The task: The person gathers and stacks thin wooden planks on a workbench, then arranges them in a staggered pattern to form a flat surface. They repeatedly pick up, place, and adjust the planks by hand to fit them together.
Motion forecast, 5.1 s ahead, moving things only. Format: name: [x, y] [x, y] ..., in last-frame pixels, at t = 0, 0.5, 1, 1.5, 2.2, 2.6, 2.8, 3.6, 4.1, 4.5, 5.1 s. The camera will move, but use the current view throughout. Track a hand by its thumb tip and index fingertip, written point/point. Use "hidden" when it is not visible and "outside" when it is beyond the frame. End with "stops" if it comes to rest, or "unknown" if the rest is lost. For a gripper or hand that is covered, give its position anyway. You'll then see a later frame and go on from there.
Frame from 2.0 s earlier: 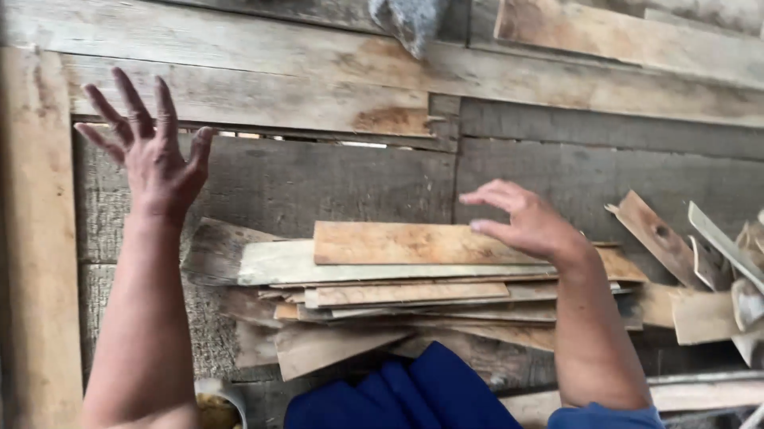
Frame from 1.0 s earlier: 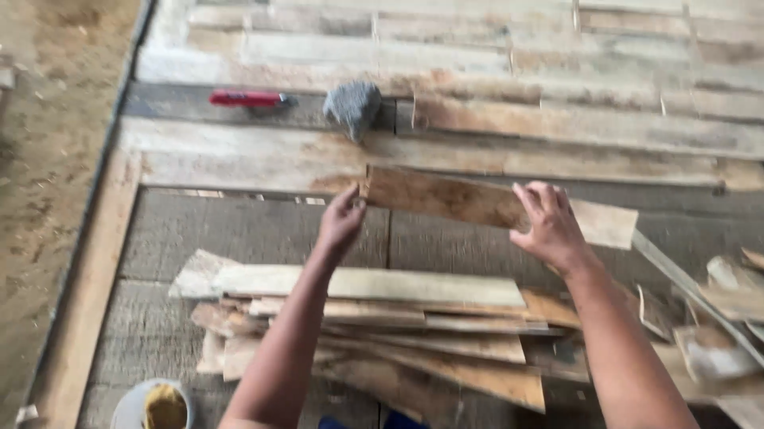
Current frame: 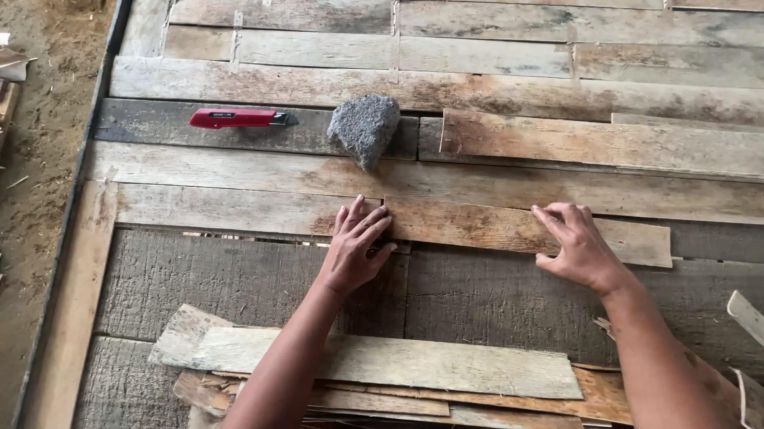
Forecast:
orange-brown plank with pale end: [528, 231] [526, 231] [518, 231] [518, 228] [514, 223] stops
pale greenish-white plank: [388, 362] [388, 362] [388, 362] [388, 362] [376, 364] [299, 296] [289, 267] [293, 248] [278, 242] [279, 242] [283, 237]
left hand: [394, 247]/[391, 219] [392, 244]/[390, 223] [392, 243]/[391, 225] [393, 243]/[392, 224] [262, 289]/[261, 273] [174, 288]/[144, 263] [225, 272]/[202, 240] [232, 260]/[211, 229] [227, 260]/[209, 229] stops
right hand: [541, 260]/[535, 211] [538, 263]/[536, 207] [537, 253]/[535, 221] [536, 252]/[540, 218] [484, 392]/[473, 330] [408, 318]/[402, 265] [386, 292]/[374, 247] [368, 274]/[359, 240] [356, 270]/[351, 244] [355, 272]/[351, 244] [355, 276]/[349, 248]

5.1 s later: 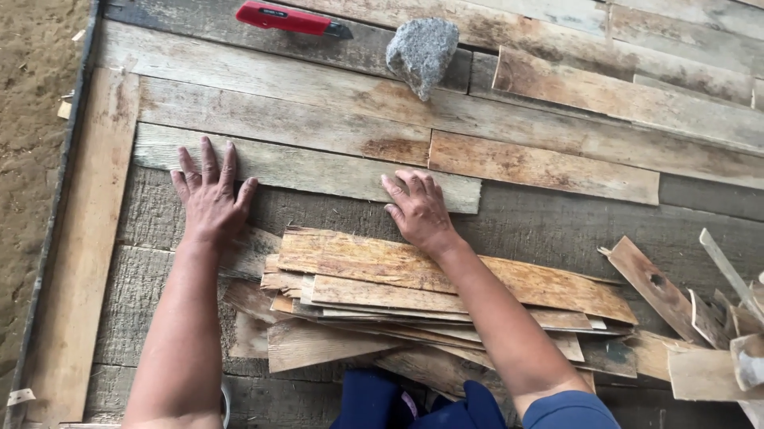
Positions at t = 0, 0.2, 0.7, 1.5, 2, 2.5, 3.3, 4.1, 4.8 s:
long golden-orange plank: [454, 276] [454, 276] [454, 276] [472, 282] [517, 262] outside outside outside outside
left hand: [256, 181]/[232, 146] [252, 178]/[224, 139] [405, 263]/[401, 221] [465, 298]/[460, 263] [528, 269]/[543, 265] [679, 300]/[738, 282] [656, 200]/[688, 171] [649, 207]/[663, 183] [656, 208]/[659, 190]
right hand: [390, 208]/[386, 180] [448, 219]/[445, 198] [610, 273]/[613, 258] [640, 329]/[645, 299] [621, 331]/[626, 325] [706, 273]/[689, 242] outside [743, 218]/[756, 231] [736, 219]/[744, 225]

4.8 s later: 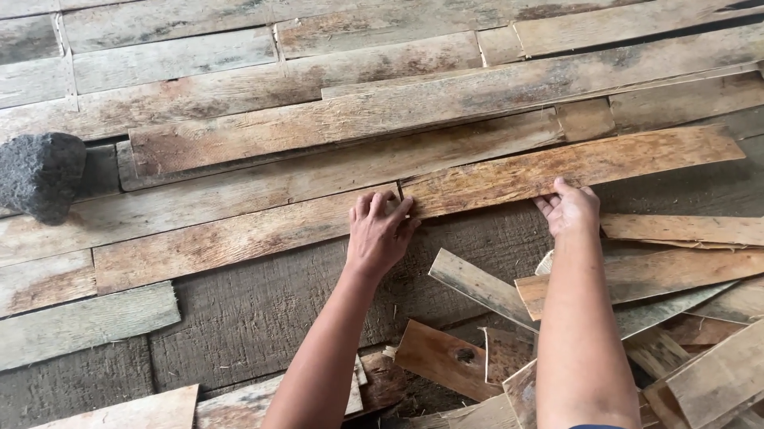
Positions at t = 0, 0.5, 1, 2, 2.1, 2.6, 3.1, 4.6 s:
long golden-orange plank: [573, 166] [567, 168] [568, 168] [457, 220] stops
short pinkish-tan plank: [119, 412] [119, 412] [119, 412] [119, 412] [119, 412] [144, 400] [303, 268] [332, 304]
left hand: [416, 224]/[409, 203] [415, 225]/[410, 204] [415, 227]/[411, 205] [290, 308]/[282, 293] [230, 371]/[219, 356] outside [152, 347]/[126, 316] [176, 316]/[174, 280]
right hand: [558, 180]/[575, 180] [557, 179]/[570, 186] [549, 184]/[557, 200] [370, 313]/[368, 307] [311, 368]/[301, 358] outside/[182, 409] [358, 309]/[331, 269] [380, 339]/[360, 295]

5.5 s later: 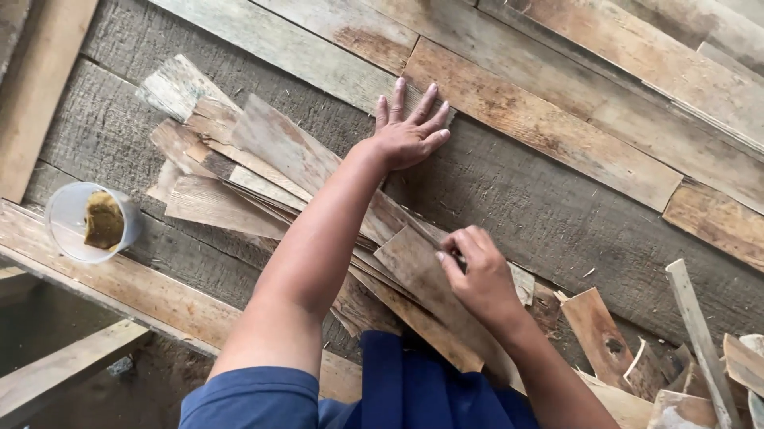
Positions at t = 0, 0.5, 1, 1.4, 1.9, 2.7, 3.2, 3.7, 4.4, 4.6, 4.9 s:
short pinkish-tan plank: [436, 286] [458, 301] stops
whitish plank with brown mottling: [340, 185] [392, 223] [509, 213] [506, 209] [545, 196] [559, 187] [561, 186] [562, 189] [558, 187] [562, 190] [564, 190]
left hand: [447, 132]/[448, 102] [450, 132]/[446, 106] [437, 126]/[443, 101] [431, 132]/[443, 106] [431, 125]/[440, 104] [441, 154]/[449, 116] stops
right hand: [441, 256]/[445, 251] [489, 302]/[489, 291] [516, 255]/[534, 225] [497, 242]/[505, 201] [551, 227]/[554, 189] [558, 221]/[564, 185] [558, 218]/[563, 183] [640, 229]/[657, 204] [638, 256]/[656, 228] [646, 249]/[659, 227] [638, 247]/[660, 224]

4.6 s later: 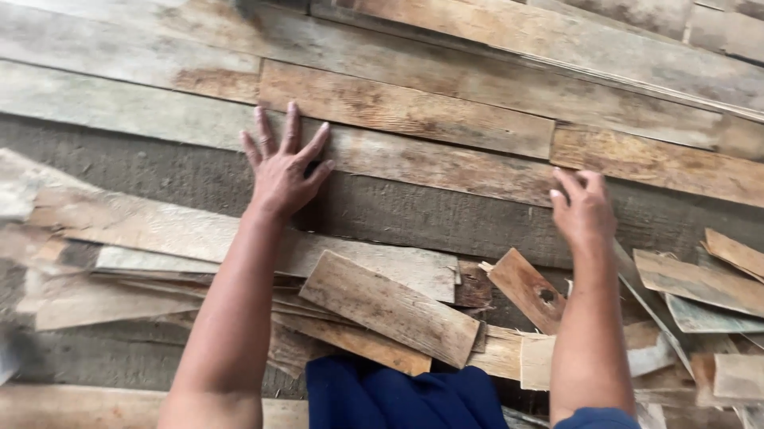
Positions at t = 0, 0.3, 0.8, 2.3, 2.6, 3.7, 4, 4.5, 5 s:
short pinkish-tan plank: [389, 309] [389, 309] [389, 319] [347, 351] stops
pale plank with ragged reddish end: [221, 238] [221, 238] [239, 317] [126, 223] [51, 194] [59, 175] [182, 260] stops
grey-green plank: [161, 262] [161, 262] [161, 262] [161, 262] [161, 262] [161, 262] [161, 262] [285, 300] [249, 282]
left hand: [333, 166]/[328, 129] [332, 167]/[313, 117] [275, 235]/[267, 232] [208, 259]/[206, 251] [106, 216]/[91, 194] [70, 196]/[34, 140] [132, 285]/[126, 271] [167, 337]/[167, 297] [47, 306]/[68, 293]
right hand: [552, 199]/[557, 176] [542, 202]/[552, 175] [376, 300]/[381, 253] [275, 223]/[272, 176] [252, 204]/[247, 160] [243, 221]/[250, 174] [350, 286]/[354, 254] [347, 323]/[345, 302] [351, 305]/[347, 285]

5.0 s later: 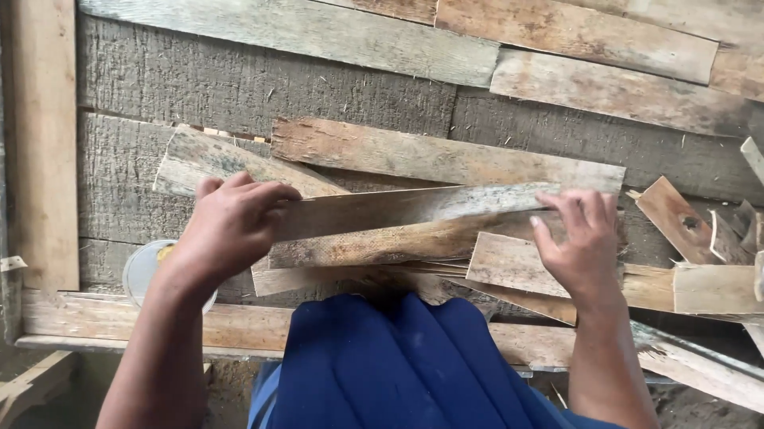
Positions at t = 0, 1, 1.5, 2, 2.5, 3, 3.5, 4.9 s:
short pinkish-tan plank: [537, 268] [320, 107] [204, 61] [208, 65] [205, 62] [204, 64] [187, 64] [187, 64]
grey-green plank: [418, 206] [397, 218] [397, 218] [397, 218] [397, 218] [397, 218] [407, 215] [424, 286]
yellow-brown plank with dark stains: [412, 243] [412, 243] [412, 243] [412, 243] [412, 243] [412, 243] [412, 243] [480, 215]
left hand: [281, 215]/[294, 204] [201, 74]/[195, 53] [114, 95]/[88, 41] [150, 93]/[112, 50] [151, 91]/[110, 50] [150, 90]/[109, 49] [155, 94]/[131, 54] [301, 202]/[321, 197]
right hand: [528, 224]/[532, 202] [384, 157]/[368, 95] [276, 110]/[260, 67] [267, 106]/[255, 65] [280, 111]/[271, 72] [285, 111]/[274, 76] [420, 197]/[411, 174] [504, 252]/[500, 187]

